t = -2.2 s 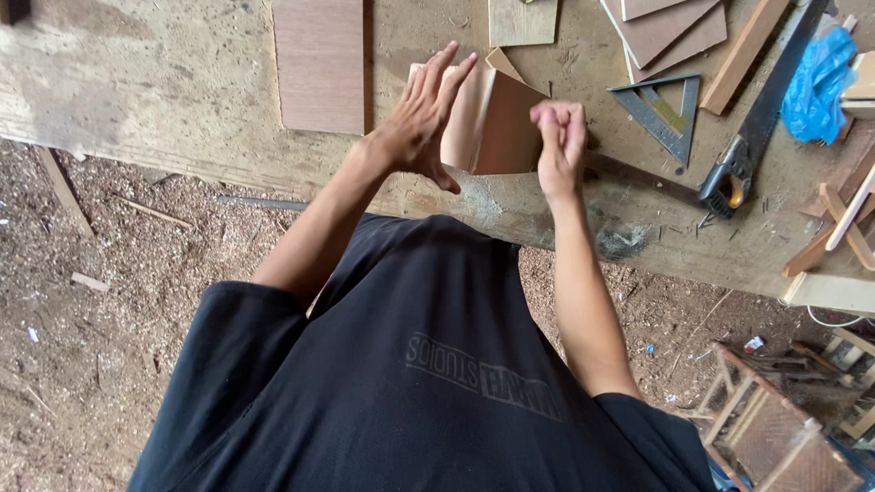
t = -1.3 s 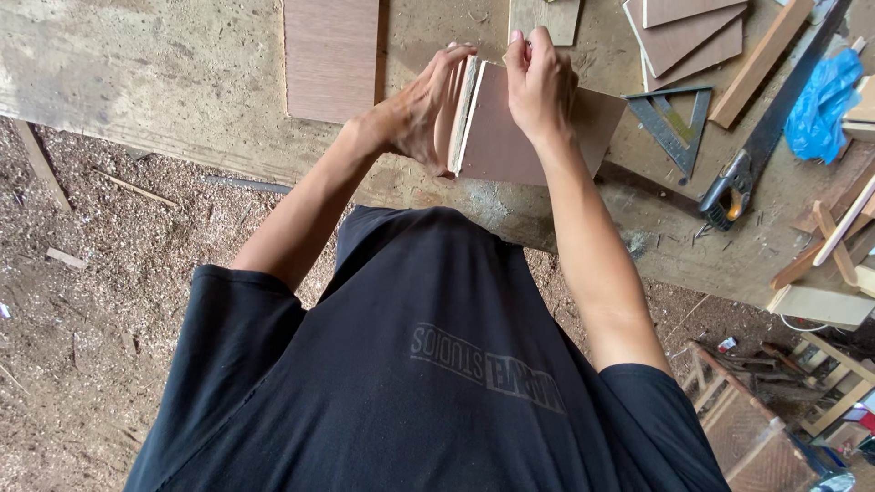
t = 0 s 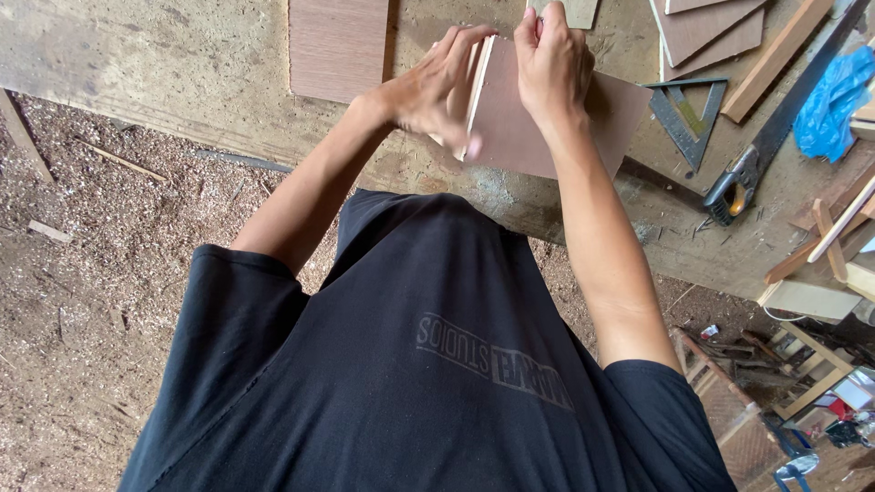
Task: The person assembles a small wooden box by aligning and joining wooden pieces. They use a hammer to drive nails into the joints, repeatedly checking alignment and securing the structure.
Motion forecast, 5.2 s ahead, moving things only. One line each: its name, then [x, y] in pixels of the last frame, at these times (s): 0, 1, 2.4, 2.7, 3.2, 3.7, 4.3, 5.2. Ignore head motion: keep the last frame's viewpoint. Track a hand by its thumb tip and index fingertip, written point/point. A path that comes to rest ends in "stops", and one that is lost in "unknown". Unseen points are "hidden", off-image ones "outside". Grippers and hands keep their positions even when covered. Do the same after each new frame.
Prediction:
reddish-brown plywood panel: [556, 112] [551, 114] [555, 117] [562, 117] [557, 118] [547, 118] [516, 116] [501, 118]
left hand: [478, 154]/[488, 34] [492, 90]/[494, 37] [499, 103]/[499, 45] [502, 105]/[499, 46] [498, 104]/[500, 43] [495, 101]/[498, 51] [488, 101]/[493, 45] [493, 106]/[490, 64]
right hand: [531, 11]/[533, 31] [528, 12]/[532, 34] [532, 19]/[540, 38] [545, 22]/[552, 43] [536, 22]/[540, 43] [529, 22]/[538, 39] [581, 24]/[563, 41] [525, 63]/[514, 74]

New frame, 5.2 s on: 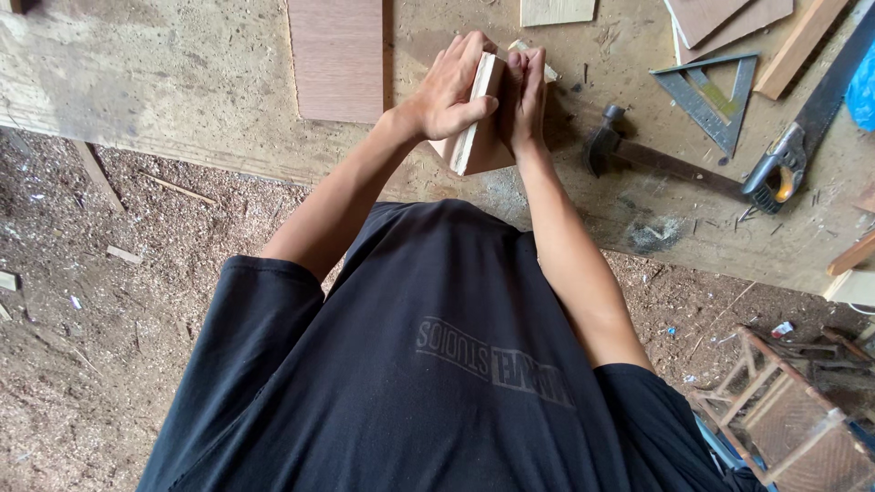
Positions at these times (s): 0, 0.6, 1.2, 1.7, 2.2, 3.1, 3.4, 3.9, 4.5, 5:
reddish-brown plywood panel: [503, 116] [506, 120] [519, 126] [521, 127] stops
left hand: [490, 106]/[485, 63] [495, 111]/[484, 68] [500, 120]/[481, 66] stops
right hand: [522, 57]/[515, 69] [524, 67]/[517, 78] [528, 72]/[523, 83] [527, 72]/[523, 87] [526, 70]/[525, 84] [529, 70]/[528, 86] stops

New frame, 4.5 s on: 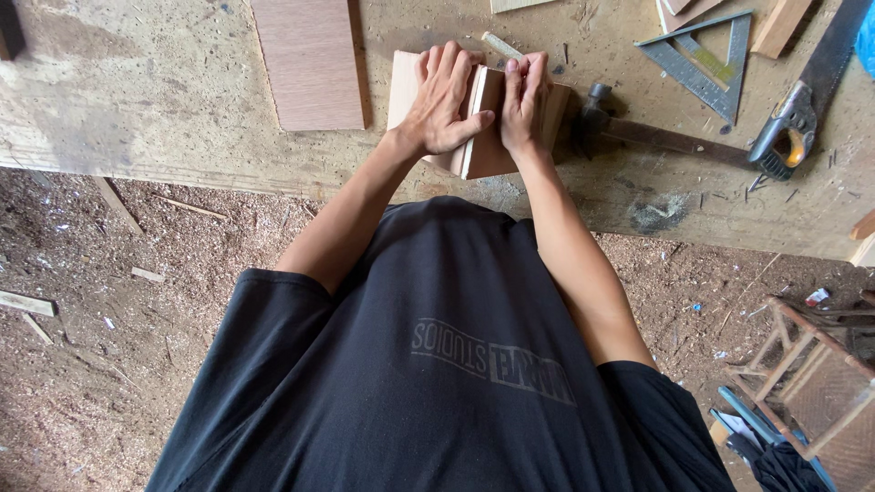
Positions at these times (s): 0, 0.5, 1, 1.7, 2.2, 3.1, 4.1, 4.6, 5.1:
small pale plywood panel: [428, 113] [430, 115] [425, 113] [432, 88] stops
reddish-brown plywood panel: [515, 123] [517, 124] [528, 135] [526, 107] stops
white marker pen with black cap: hidden hidden hidden hidden hidden outside [587, 61] [557, 89] hidden
left hand: [492, 116]/[478, 57] [492, 121]/[481, 58] [491, 122]/[476, 72] [586, 63]/[593, 48] [585, 78]/[584, 90] [595, 88]/[591, 93] [420, 128]/[426, 140] [407, 124]/[413, 135] [406, 132]/[410, 136]
right hand: [517, 61]/[519, 76] [519, 61]/[521, 75] [553, 79]/[549, 86] [579, 42]/[572, 30] outside [721, 17]/[721, 11] [601, 77]/[596, 74] [570, 112]/[565, 109] [274, 206]/[229, 155]

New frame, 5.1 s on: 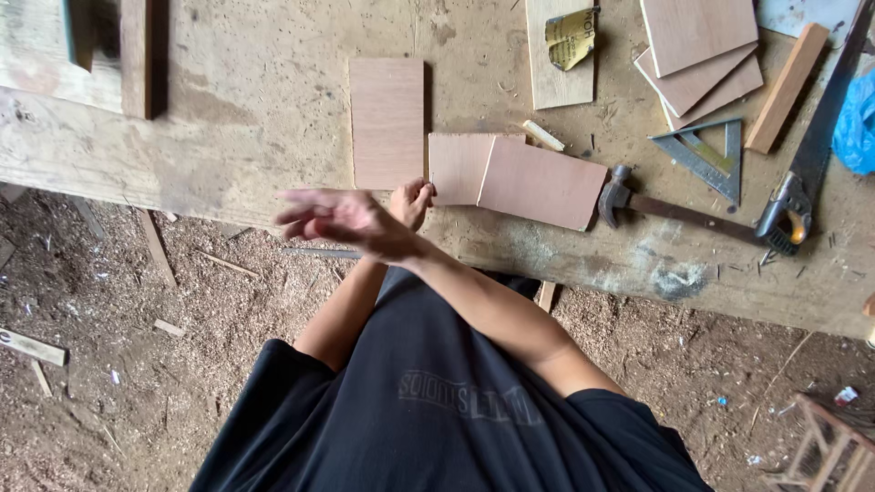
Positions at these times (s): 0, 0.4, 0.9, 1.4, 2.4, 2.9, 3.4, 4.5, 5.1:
small pale plywood panel: [465, 168] [465, 168] [465, 168] [465, 168] [416, 154] [422, 150] [424, 150] [445, 157] [447, 161]
reddish-brown plywood panel: [541, 184] [541, 184] [541, 184] [541, 184] [503, 167] [506, 151] [521, 159] [518, 166] [521, 167]
left hand: [421, 190]/[423, 194] [436, 203]/[435, 201] [441, 189]/[444, 194] [480, 200]/[479, 202] [437, 205]/[456, 121] [439, 198]/[432, 96] [457, 197]/[466, 109] [451, 209]/[477, 114] [452, 214]/[478, 119]
right hand: [315, 227]/[283, 190] [413, 183]/[402, 185] [447, 184]/[451, 178] [482, 188]/[476, 194] [468, 207]/[478, 152] [478, 198]/[501, 144] [501, 217]/[538, 130] [500, 218]/[520, 161] [488, 220]/[509, 162]

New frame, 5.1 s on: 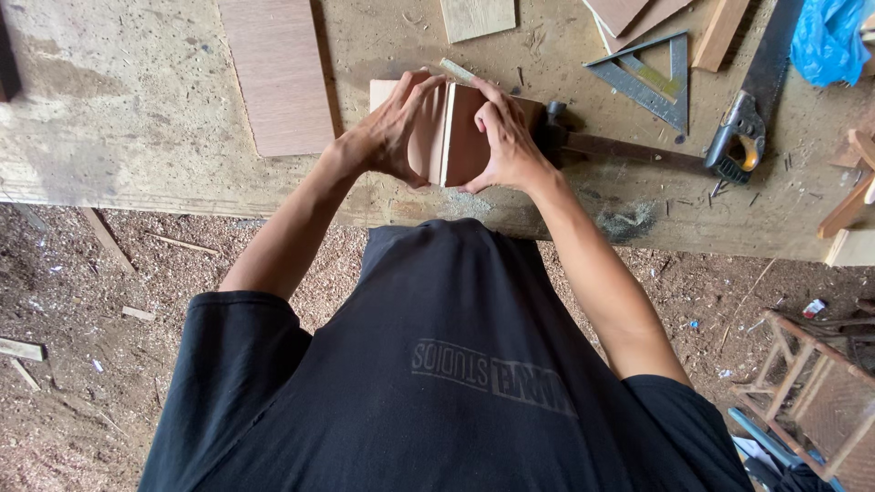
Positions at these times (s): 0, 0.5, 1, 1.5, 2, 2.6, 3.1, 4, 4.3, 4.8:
left hand: [422, 188]/[441, 77] [428, 190]/[441, 77] [465, 158]/[442, 77] [458, 145]/[442, 76] [458, 143]/[442, 76] [459, 140]/[443, 78] [462, 140]/[448, 77] stops
right hand: [462, 190]/[480, 125] [463, 191]/[479, 127] [461, 193]/[479, 125] [461, 192]/[478, 125] [461, 191]/[479, 125] [456, 190]/[485, 122] [496, 95]/[489, 101] [469, 98]/[475, 96] stops

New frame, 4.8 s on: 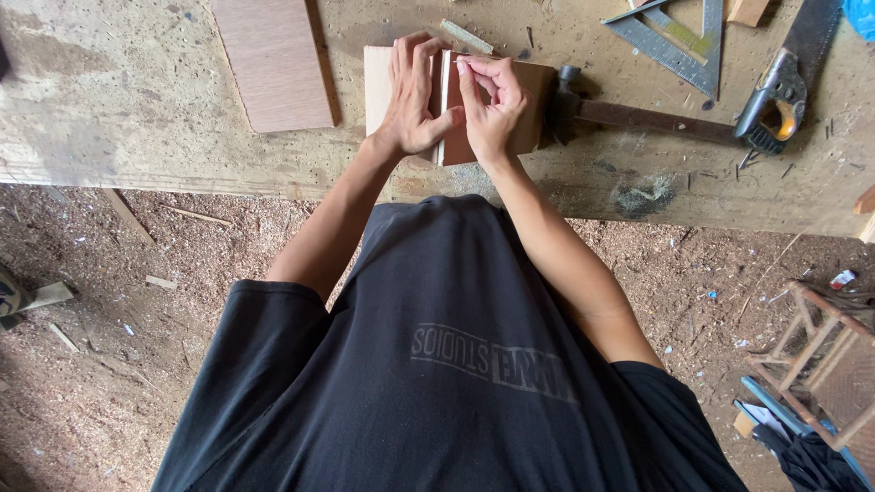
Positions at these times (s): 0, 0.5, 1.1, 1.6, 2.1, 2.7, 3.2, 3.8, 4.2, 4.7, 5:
small pale plywood panel: [402, 101] [399, 101] [405, 101] [404, 101] [389, 101] [377, 129] [384, 111] stops
reddish-brown plywood panel: [496, 108] [495, 108] [497, 109] [497, 109] [491, 106] [512, 120] [518, 102] stops
claw hammer with dark wooden handle: [638, 118] [638, 118] [638, 118] [644, 122] [633, 124] [570, 138] [594, 152] [596, 124] stops
small metal nail: [462, 59] [459, 58] [461, 62] [463, 66] [462, 65] [449, 91] [417, 95] [427, 98] [462, 106] [460, 85] hidden
left hand: [461, 114]/[439, 40] [453, 81]/[451, 48] [453, 75]/[455, 55] [449, 77]/[453, 61] [448, 75]/[451, 59] [447, 95]/[447, 85] [414, 100]/[410, 95] [425, 107]/[424, 104] [456, 114]/[455, 107] [458, 104]/[450, 89] [460, 110]/[445, 83]
right hand: [464, 67]/[468, 69] [463, 68]/[468, 67] [465, 66]/[469, 64] [613, 142]/[609, 104] [614, 121]/[620, 102] [554, 122]/[559, 121] [589, 121]/[591, 127] [488, 118]/[495, 100] [469, 96]/[463, 98] [466, 85]/[460, 84] [487, 57]/[482, 47]

